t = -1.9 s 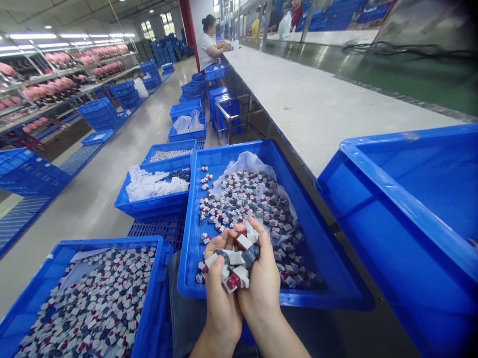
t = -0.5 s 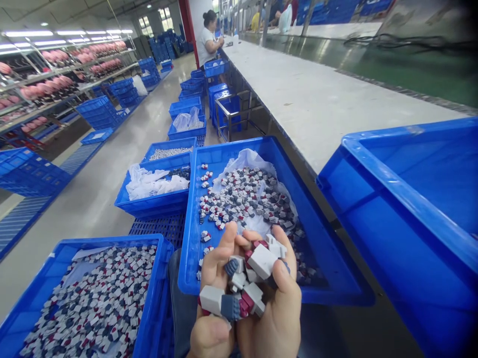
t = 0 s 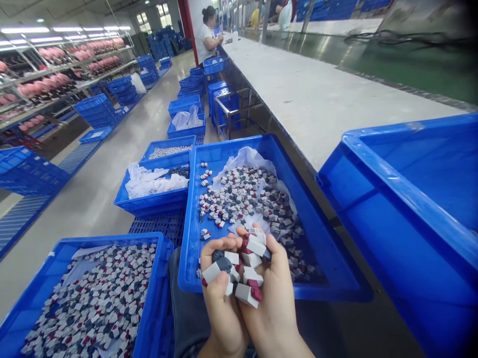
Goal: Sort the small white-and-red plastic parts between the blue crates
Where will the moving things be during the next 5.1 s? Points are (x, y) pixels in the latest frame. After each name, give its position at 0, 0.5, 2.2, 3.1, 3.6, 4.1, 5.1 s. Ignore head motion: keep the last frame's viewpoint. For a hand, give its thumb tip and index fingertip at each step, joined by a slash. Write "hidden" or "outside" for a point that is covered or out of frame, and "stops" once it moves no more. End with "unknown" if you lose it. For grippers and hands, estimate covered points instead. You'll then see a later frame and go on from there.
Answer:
handful of white, red and grey plastic parts: (239, 266) (233, 265) (135, 278) hidden hidden hidden hidden
handful of white, red and grey plastic parts: hidden hidden hidden hidden hidden (212, 224) (208, 236)
left hand: (219, 269)/(219, 247) (206, 264)/(210, 256) (124, 288)/(133, 280) (96, 314)/(102, 309) (120, 286)/(124, 280) (140, 268)/(144, 262) (192, 225)/(199, 208)
right hand: (263, 234)/(252, 227) (257, 228)/(258, 225) (111, 331)/(111, 292) (216, 219)/(216, 194) (210, 214)/(212, 197) (211, 226)/(210, 221) (221, 249)/(217, 228)

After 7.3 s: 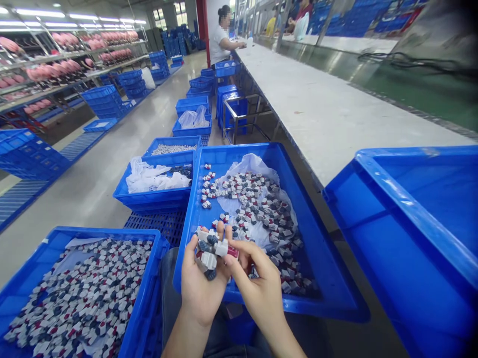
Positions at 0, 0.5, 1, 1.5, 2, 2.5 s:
handful of white, red and grey plastic parts: hidden hidden hidden (246, 224) (222, 231) (224, 236)
left hand: (201, 237)/(207, 230) (87, 285)/(100, 282) (167, 254)/(166, 246) (197, 250)/(192, 240) (211, 222)/(219, 218) (210, 224)/(213, 219)
right hand: (227, 257)/(227, 247) (254, 218)/(261, 206) (233, 220)/(239, 210) (245, 210)/(241, 214) (223, 232)/(220, 230) (248, 230)/(238, 232)

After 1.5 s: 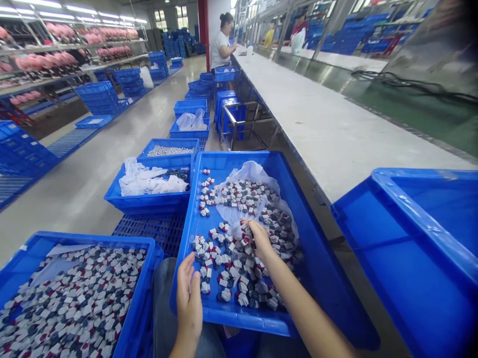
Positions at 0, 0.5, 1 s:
handful of white, red and grey plastic parts: (247, 237) (227, 248) (230, 256)
left hand: (198, 268)/(192, 255) (214, 237)/(222, 233) (214, 240)/(217, 235)
right hand: (247, 222)/(242, 226) (228, 252)/(225, 248) (259, 252)/(246, 254)

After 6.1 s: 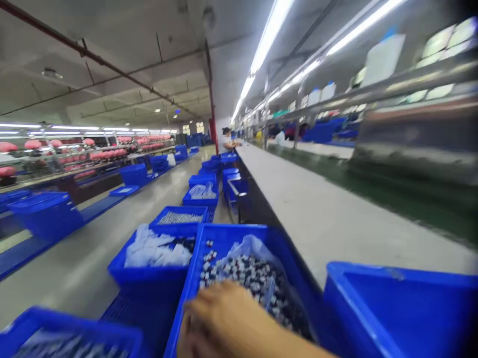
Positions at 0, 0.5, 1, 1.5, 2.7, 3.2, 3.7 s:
handful of white, red and grey plastic parts: hidden (176, 309) (188, 307) (188, 326) (182, 315) (189, 320) (199, 344)
right hand: (189, 344)/(189, 334) (197, 288)/(190, 287) (180, 328)/(178, 300) (204, 293)/(205, 295) (203, 317)/(200, 311) (203, 343)/(201, 335) outside/(177, 334)

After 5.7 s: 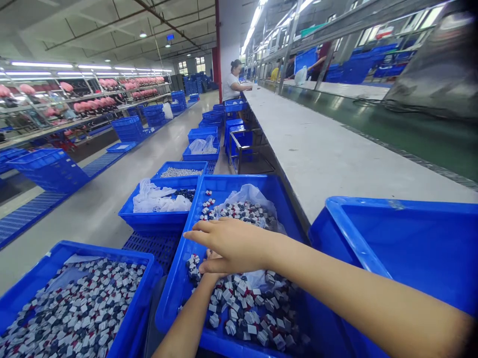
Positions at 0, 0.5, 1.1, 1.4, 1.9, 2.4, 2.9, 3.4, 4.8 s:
handful of white, red and grey plastic parts: hidden hidden (204, 240) (200, 242) (190, 235) (182, 242) (185, 239) (179, 236) (156, 250)
left hand: (235, 257)/(233, 251) (233, 271)/(230, 263) (193, 231)/(203, 228) (194, 231)/(203, 226) (186, 233)/(184, 216) (195, 236)/(182, 219) (176, 232)/(186, 218) (162, 229)/(177, 211) (157, 241)/(159, 222)
right hand: (203, 271)/(185, 237) (205, 270)/(189, 237) (216, 243)/(209, 235) (209, 243)/(209, 239) (197, 247)/(213, 239) (205, 231)/(203, 226) (200, 260)/(195, 231) (207, 241)/(196, 243) (177, 300)/(184, 295)

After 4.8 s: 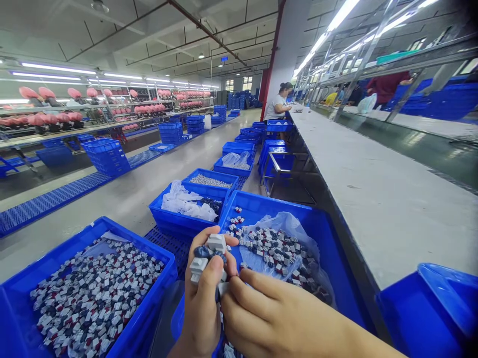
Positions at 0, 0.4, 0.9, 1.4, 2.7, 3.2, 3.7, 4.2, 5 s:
handful of white, red and grey plastic parts: hidden hidden hidden hidden (216, 340) (244, 285) (240, 274) (233, 266) (238, 258)
left hand: (216, 252)/(215, 232) (203, 241)/(206, 231) (147, 262)/(141, 258) (231, 310)/(224, 304) outside/(229, 328) (252, 300)/(252, 293) (246, 263)/(244, 260) (237, 264)/(232, 255) (245, 269)/(245, 256)
right hand: (234, 325)/(230, 319) (231, 314)/(230, 310) (267, 255)/(251, 247) (245, 278)/(233, 267) (263, 258)/(244, 247) (267, 293)/(241, 263) (260, 265)/(240, 255) (252, 253)/(255, 249) unknown

